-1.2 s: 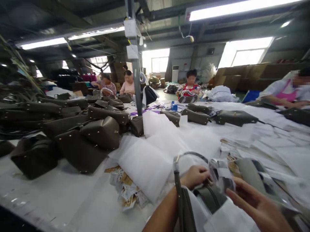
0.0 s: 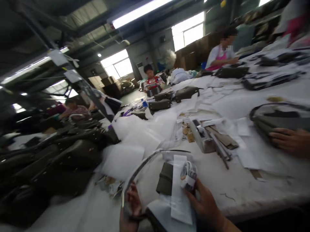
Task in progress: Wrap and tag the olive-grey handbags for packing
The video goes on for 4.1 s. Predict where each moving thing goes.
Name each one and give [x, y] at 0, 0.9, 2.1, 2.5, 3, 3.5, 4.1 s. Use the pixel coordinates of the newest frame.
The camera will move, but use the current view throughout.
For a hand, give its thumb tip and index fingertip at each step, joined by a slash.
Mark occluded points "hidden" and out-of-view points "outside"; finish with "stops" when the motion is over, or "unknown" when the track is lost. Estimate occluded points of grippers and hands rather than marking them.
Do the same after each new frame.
olive-grey handbag with wrapped handle: [165, 192] [171, 170] [171, 174] [168, 166] [167, 164] [166, 164] [165, 165]
coiled strap in white wrap: [188, 175] hidden [164, 163] [159, 152] stops
narrow cardboard strip: hidden hidden [221, 157] [222, 156] [223, 155] [228, 161] [212, 181]
left hand: [134, 195]/[131, 182] [159, 172]/[164, 183] [157, 167]/[160, 161] [156, 159]/[155, 153] [155, 158]/[156, 153] stops
right hand: [186, 191]/[185, 181] [168, 182]/[166, 178] [214, 161]/[211, 157] [222, 154]/[224, 155] [227, 161]/[229, 164] [235, 164]/[234, 165] [231, 188]/[219, 179]

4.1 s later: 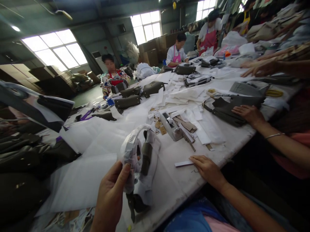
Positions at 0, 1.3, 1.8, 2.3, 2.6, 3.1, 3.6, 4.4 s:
olive-grey handbag with wrapped handle: [143, 169] hidden hidden [129, 172] [138, 162] [138, 151] [137, 154] [137, 151]
narrow cardboard strip: [184, 164] hidden hidden [143, 169] [134, 162] [133, 163] [128, 167] hidden

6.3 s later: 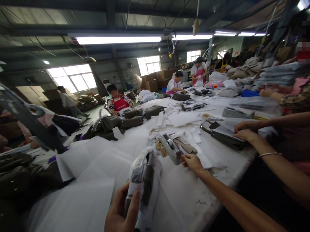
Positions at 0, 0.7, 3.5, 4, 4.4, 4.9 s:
olive-grey handbag with wrapped handle: hidden [140, 182] hidden hidden [152, 180] [143, 185]
narrow cardboard strip: hidden hidden hidden hidden [145, 193] [138, 174]
right hand: [180, 155]/[180, 158] [161, 185]/[158, 187] unknown

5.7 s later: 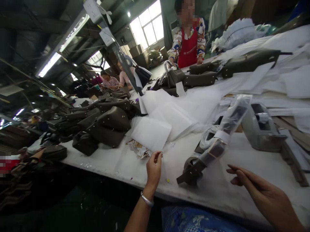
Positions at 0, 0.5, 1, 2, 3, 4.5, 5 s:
brown hang tag with string: hidden [155, 150] [168, 144] [189, 151] [229, 155] [270, 184] [271, 182]
left hand: [161, 155]/[162, 153] [160, 141]/[159, 140] [151, 114]/[149, 114] [167, 109]/[161, 94] [232, 116]/[224, 116] [269, 126]/[262, 133] [299, 141]/[303, 146]
right hand: [236, 175]/[230, 168] [226, 186]/[220, 176] [204, 163]/[196, 155] [200, 131]/[194, 105] [260, 153]/[248, 129] [258, 167]/[238, 143] [257, 167]/[257, 131]

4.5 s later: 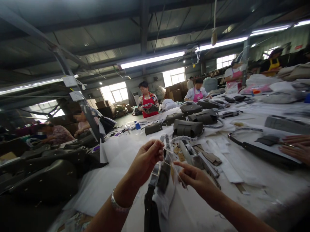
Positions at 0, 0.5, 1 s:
brown hang tag with string: [180, 177] [177, 173] [194, 209]
left hand: [160, 141]/[163, 146] [170, 146]/[174, 149] [143, 170]/[147, 173]
right hand: [178, 171]/[172, 162] [171, 167]/[171, 150] [172, 183]/[174, 193]

